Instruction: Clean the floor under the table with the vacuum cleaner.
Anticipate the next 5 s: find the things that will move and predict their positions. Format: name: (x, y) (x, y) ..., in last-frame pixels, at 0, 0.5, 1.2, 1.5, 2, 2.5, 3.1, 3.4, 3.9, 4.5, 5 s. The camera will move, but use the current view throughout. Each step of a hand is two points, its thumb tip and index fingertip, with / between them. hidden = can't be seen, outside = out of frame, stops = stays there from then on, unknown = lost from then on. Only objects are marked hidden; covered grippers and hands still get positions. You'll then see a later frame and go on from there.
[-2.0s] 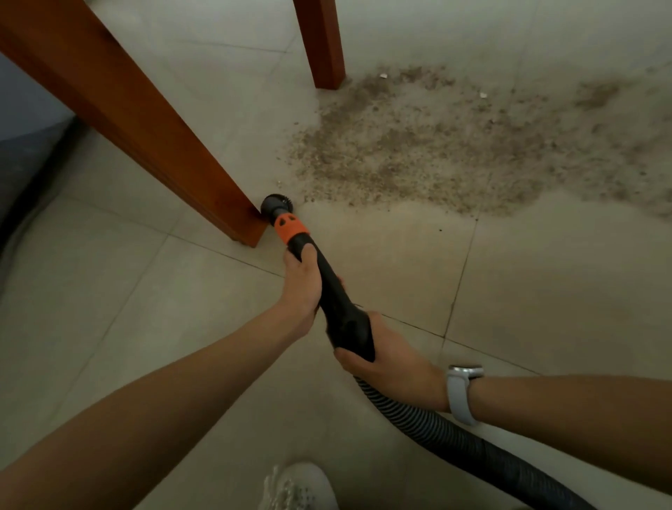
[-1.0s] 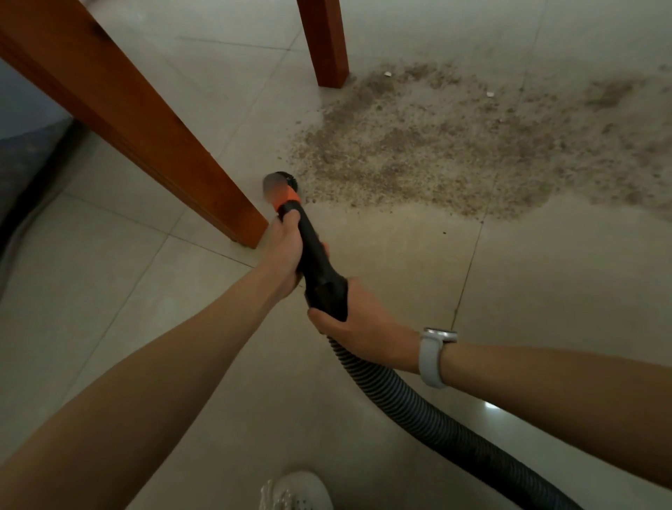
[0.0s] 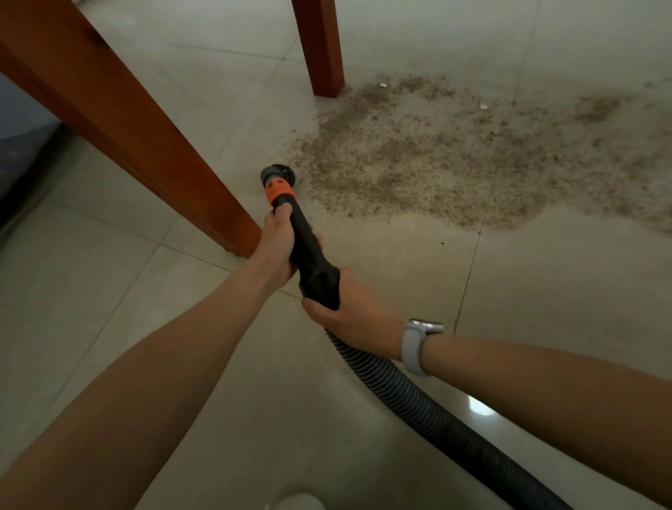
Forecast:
black and orange vacuum wand with hose: (302, 233) (294, 214) (292, 278) (280, 298) (289, 304) (316, 309) (355, 308) (383, 304) (431, 299) (480, 292) (516, 286)
left hand: (289, 205)/(297, 216) (286, 185)/(292, 196) (293, 248)/(302, 259) (275, 286)/(300, 313) (285, 297)/(301, 327) (317, 313)/(322, 339) (359, 313)/(359, 338) (388, 309)/(384, 336) (441, 302)/(427, 327) (497, 295)/(471, 319) (521, 299)/(492, 316)
right hand: (298, 299)/(318, 279) (283, 272)/(294, 273) (353, 270)/(357, 289) (296, 226)/(292, 243) (271, 244)/(275, 254) (309, 247)/(308, 263) (357, 245)/(354, 261) (391, 242)/(386, 257) (452, 245)/(443, 252) (507, 238)/(497, 247) (538, 229)/(524, 242)

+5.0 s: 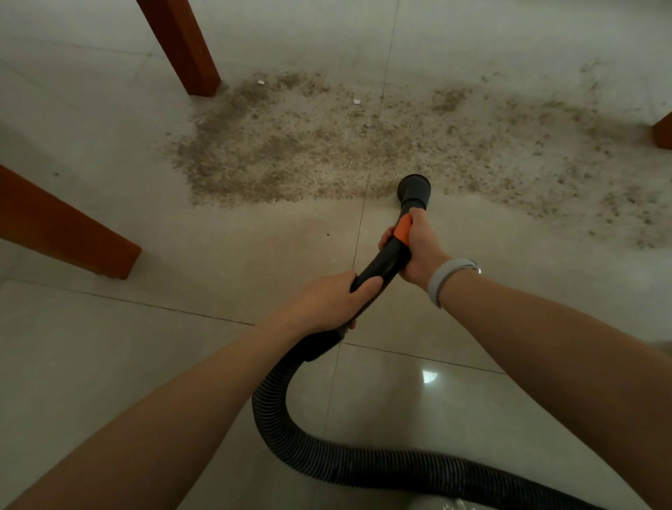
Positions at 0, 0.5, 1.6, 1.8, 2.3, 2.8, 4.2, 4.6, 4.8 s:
black and orange vacuum wand with hose: (382, 266) (335, 279) (241, 290) (232, 293) (206, 289) (160, 287) (167, 253) (168, 254) (167, 268)
left hand: (380, 278)/(363, 297) (331, 298)/(318, 316) (246, 306)/(247, 328) (237, 311)/(240, 330) (210, 311)/(219, 330) (153, 292)/(183, 323) (157, 257)/(193, 298) (157, 256)/(195, 300) (158, 272)/(192, 315)
right hand: (397, 212)/(389, 225) (345, 219)/(335, 235) (231, 235)/(238, 241) (220, 237)/(229, 241) (187, 239)/(199, 236) (133, 235)/(141, 248) (141, 203)/(147, 222) (148, 205)/(152, 227) (153, 219)/(152, 242)

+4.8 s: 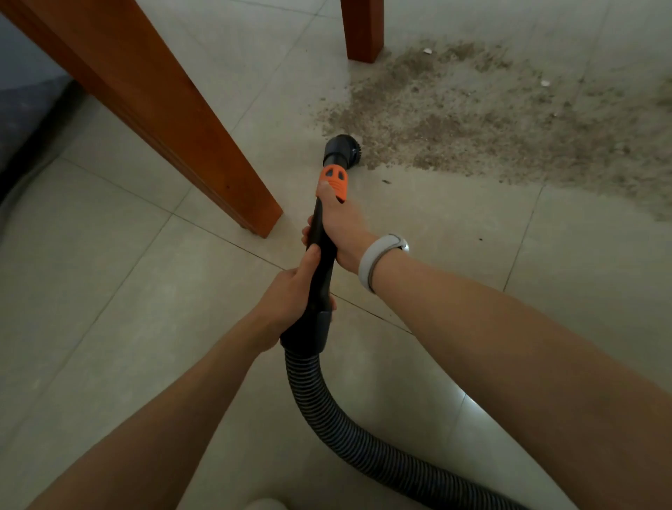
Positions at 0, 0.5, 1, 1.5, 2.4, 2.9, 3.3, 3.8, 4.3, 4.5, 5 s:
black and orange vacuum wand with hose: (322, 242) (329, 258) (346, 216) (350, 234) (332, 274) (350, 298) (392, 349) (356, 296) (355, 245) (365, 239) (372, 254)
left hand: (318, 245)/(337, 296) (330, 263)/(341, 319) (348, 210)/(360, 262) (353, 230)/(362, 281) (330, 269)/(345, 331) (344, 304)/(346, 363) (385, 363)/(369, 413) (354, 308)/(359, 368) (354, 255)/(368, 298) (366, 250)/(374, 289) (374, 265)/(379, 307)
right hand: (317, 188)/(312, 212) (330, 203)/(323, 228) (344, 155)/(332, 186) (351, 174)/(340, 200) (332, 208)/(325, 235) (354, 237)/(352, 258) (417, 288)/(406, 308) (359, 241)/(356, 259) (354, 186)/(348, 209) (367, 177)/(359, 200) (380, 189)/(376, 210)

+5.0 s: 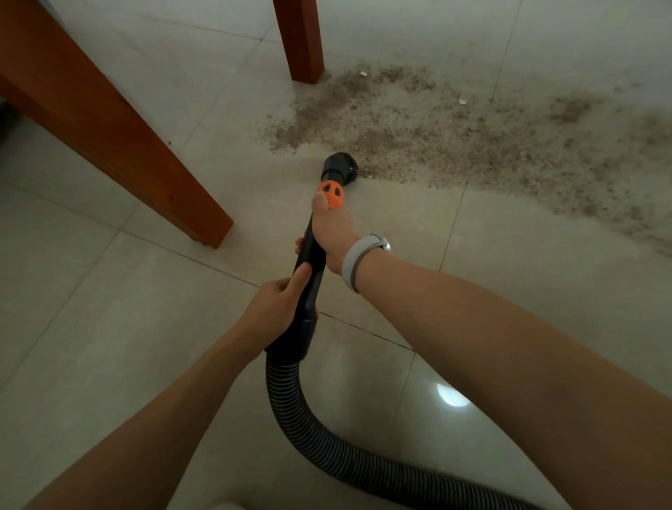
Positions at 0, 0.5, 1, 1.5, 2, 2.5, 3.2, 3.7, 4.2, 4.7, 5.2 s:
black and orange vacuum wand with hose: (312, 254) (334, 255) (357, 255) (383, 259) (409, 256) (431, 240) (410, 248) (372, 246) (330, 244) (277, 234) (238, 208)
left hand: (312, 263)/(320, 302) (332, 265)/(336, 304) (357, 265)/(355, 303) (382, 268)/(376, 307) (409, 264)/(395, 304) (429, 249)/(410, 282) (400, 268)/(383, 296) (366, 265)/(359, 291) (324, 264)/(327, 292) (274, 253)/(288, 281) (237, 223)/(259, 249)
right hand: (316, 196)/(317, 216) (341, 196)/(336, 217) (368, 199)/(362, 218) (400, 202)/(387, 221) (431, 200)/(415, 221) (449, 188)/(433, 209) (421, 201)/(406, 220) (380, 203)/(370, 219) (330, 198)/(324, 219) (264, 195)/(267, 212) (258, 202)/(257, 207)

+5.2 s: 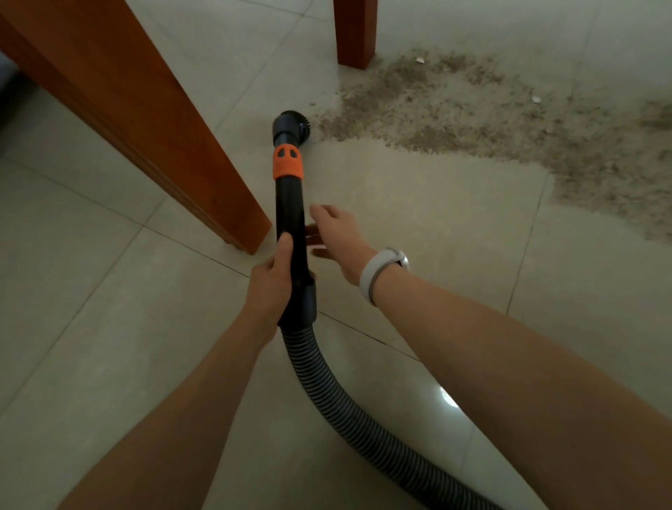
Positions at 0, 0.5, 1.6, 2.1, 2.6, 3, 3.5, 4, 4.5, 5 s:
black and orange vacuum wand with hose: (291, 216) (292, 186) (293, 197) (306, 180) (300, 223) (309, 208) (325, 173) (332, 151) (313, 202) (283, 238)
left hand: (289, 233)/(310, 263) (291, 188)/(301, 225) (289, 204)/(302, 241) (306, 181)/(310, 222) (295, 236)/(307, 276) (308, 213)/(313, 250) (323, 175)/(329, 217) (334, 151)/(333, 192) (309, 213)/(310, 248) (275, 255)/(290, 290)
right hand: (310, 208)/(305, 212) (358, 298)/(363, 244) (359, 303)/(368, 243) (360, 303)/(366, 242) (371, 302)/(371, 251) (377, 308)/(383, 247) (376, 308)/(381, 241) (377, 307)/(382, 240) (380, 306)/(382, 242) (382, 290)/(380, 254)

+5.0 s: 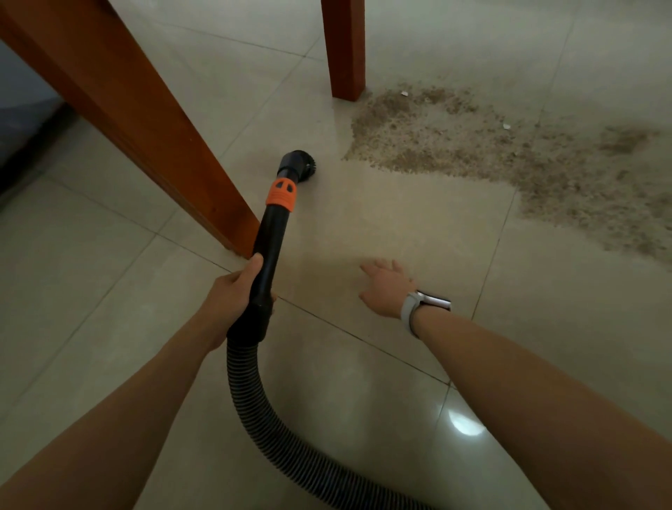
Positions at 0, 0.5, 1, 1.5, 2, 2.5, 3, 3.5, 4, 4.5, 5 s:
black and orange vacuum wand with hose: (270, 241) (252, 248) (244, 245) (260, 248) (300, 254) (308, 231) (320, 209) (336, 228) (368, 234) (396, 239) (437, 243)
left hand: (262, 255)/(275, 286) (242, 264)/(263, 294) (235, 262)/(257, 289) (253, 257)/(270, 294) (295, 263)/(302, 300) (294, 269)/(299, 288) (310, 229)/(318, 264) (327, 251)/(336, 287) (359, 259)/(364, 296) (386, 266)/(385, 299) (427, 268)/(416, 301)
right hand: (361, 291)/(361, 261) (347, 287)/(345, 261) (346, 284)/(344, 260) (349, 284)/(347, 259) (314, 201)/(310, 223) (305, 195)/(310, 200) (311, 181)/(312, 198) (329, 197)/(329, 214) (361, 204)/(360, 222) (390, 208)/(385, 227) (433, 211)/(426, 231)

